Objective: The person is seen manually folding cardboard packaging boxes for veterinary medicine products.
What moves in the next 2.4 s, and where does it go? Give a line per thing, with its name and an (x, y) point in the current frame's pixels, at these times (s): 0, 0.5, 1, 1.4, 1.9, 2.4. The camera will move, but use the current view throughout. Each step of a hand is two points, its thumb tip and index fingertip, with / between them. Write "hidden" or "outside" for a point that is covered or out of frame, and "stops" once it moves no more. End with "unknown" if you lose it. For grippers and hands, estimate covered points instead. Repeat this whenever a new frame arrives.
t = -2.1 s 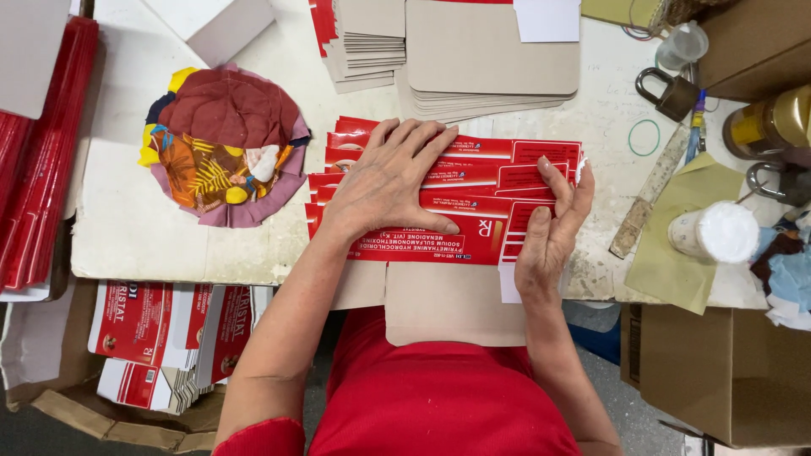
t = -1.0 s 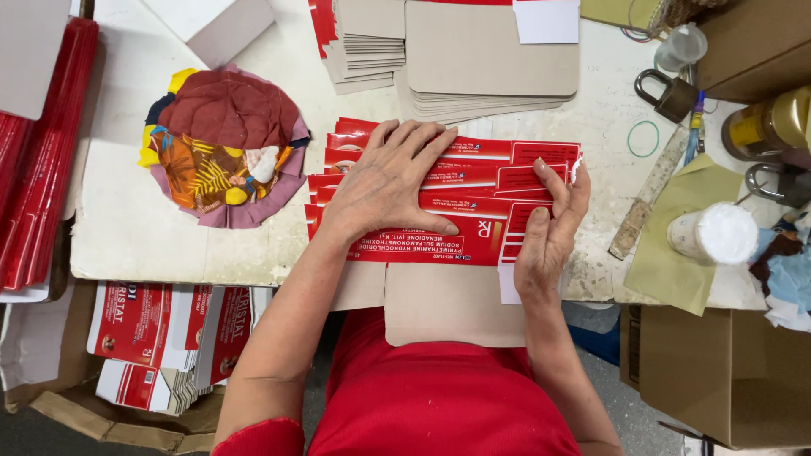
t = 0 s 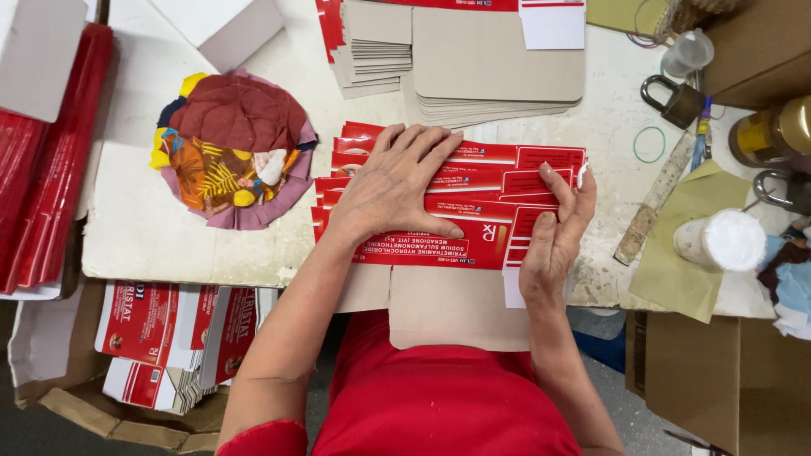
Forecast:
right hand: (548, 213)/(589, 174) (549, 213)/(587, 174) (550, 214)/(586, 172) (548, 212)/(582, 171) (546, 212)/(580, 171) (521, 210)/(592, 175)

